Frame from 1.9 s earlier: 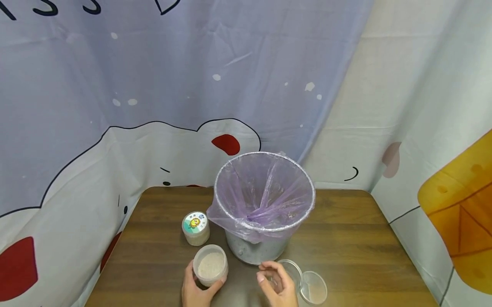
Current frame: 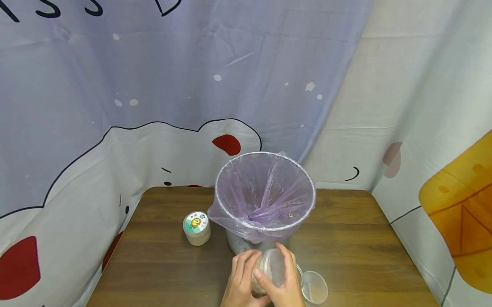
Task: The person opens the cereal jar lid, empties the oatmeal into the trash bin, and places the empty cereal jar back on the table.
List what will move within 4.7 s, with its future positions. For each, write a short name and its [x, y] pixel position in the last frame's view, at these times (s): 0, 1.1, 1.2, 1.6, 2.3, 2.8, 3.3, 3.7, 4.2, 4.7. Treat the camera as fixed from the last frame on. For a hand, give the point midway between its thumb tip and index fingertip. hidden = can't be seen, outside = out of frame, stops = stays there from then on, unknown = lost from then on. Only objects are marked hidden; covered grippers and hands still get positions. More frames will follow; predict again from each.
translucent plastic jar lid: [273, 269] [275, 272] [275, 272] [277, 274] [273, 278] [275, 275] [275, 275] stops
right hand: [264, 254] [261, 260] [261, 262] [263, 264] [257, 274] [263, 261] [266, 264] [261, 268] stops

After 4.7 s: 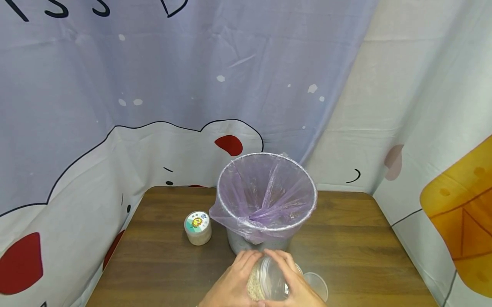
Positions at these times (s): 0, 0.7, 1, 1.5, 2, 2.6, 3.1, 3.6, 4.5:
translucent plastic jar lid: [274, 278] [274, 274] [274, 278] [273, 281] [273, 278] [275, 279] [279, 278] [285, 276] [300, 269]
left hand: [265, 276] [262, 273] [264, 276] [264, 277] [263, 277] [263, 278] [261, 277] [252, 271] [255, 269]
right hand: [260, 271] [263, 264] [260, 272] [258, 276] [260, 269] [261, 271] [265, 270] [271, 268] [286, 260]

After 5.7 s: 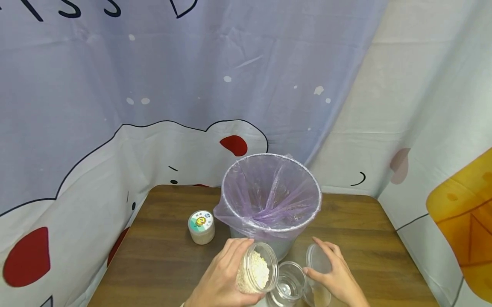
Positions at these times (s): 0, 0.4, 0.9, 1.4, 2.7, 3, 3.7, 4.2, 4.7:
clear plastic oatmeal jar: [257, 269] [257, 268] [256, 266] [256, 266] [250, 259] [248, 256] [241, 243] [239, 235] [240, 225]
translucent plastic jar lid: [318, 260] [319, 260] [317, 259] [315, 259] [308, 255] [308, 256] stops
left hand: [256, 265] [256, 264] [256, 263] [256, 262] [252, 257] [249, 253] [242, 240] [240, 232] [240, 223]

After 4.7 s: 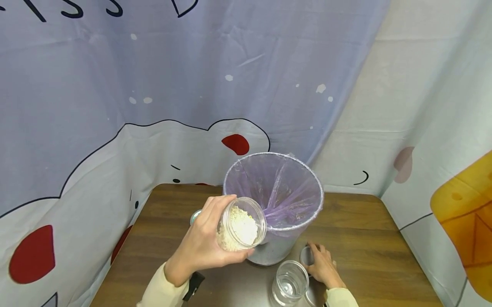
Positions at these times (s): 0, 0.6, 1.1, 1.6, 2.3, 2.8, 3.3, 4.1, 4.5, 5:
clear plastic oatmeal jar: [241, 224] [241, 218] [241, 213] [243, 209] [244, 201] [242, 195] [241, 194] [243, 190] [243, 190] [246, 188]
left hand: [241, 222] [241, 215] [241, 210] [243, 207] [244, 200] [241, 193] [242, 192] [241, 189] [242, 188] [244, 186]
right hand: [301, 251] [301, 250] [302, 242] [306, 234] [308, 222] [312, 215] [314, 210] [317, 194] [320, 189] [324, 180]

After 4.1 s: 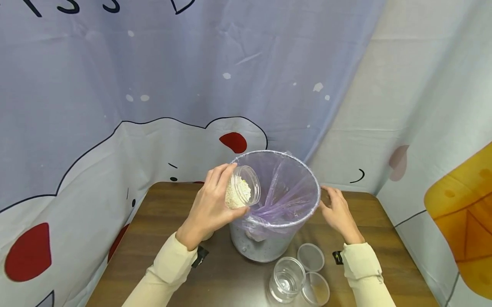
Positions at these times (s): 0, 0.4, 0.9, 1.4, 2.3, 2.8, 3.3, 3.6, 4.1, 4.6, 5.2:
right hand: [314, 192] [317, 186] [321, 178] [310, 172] [305, 177] stops

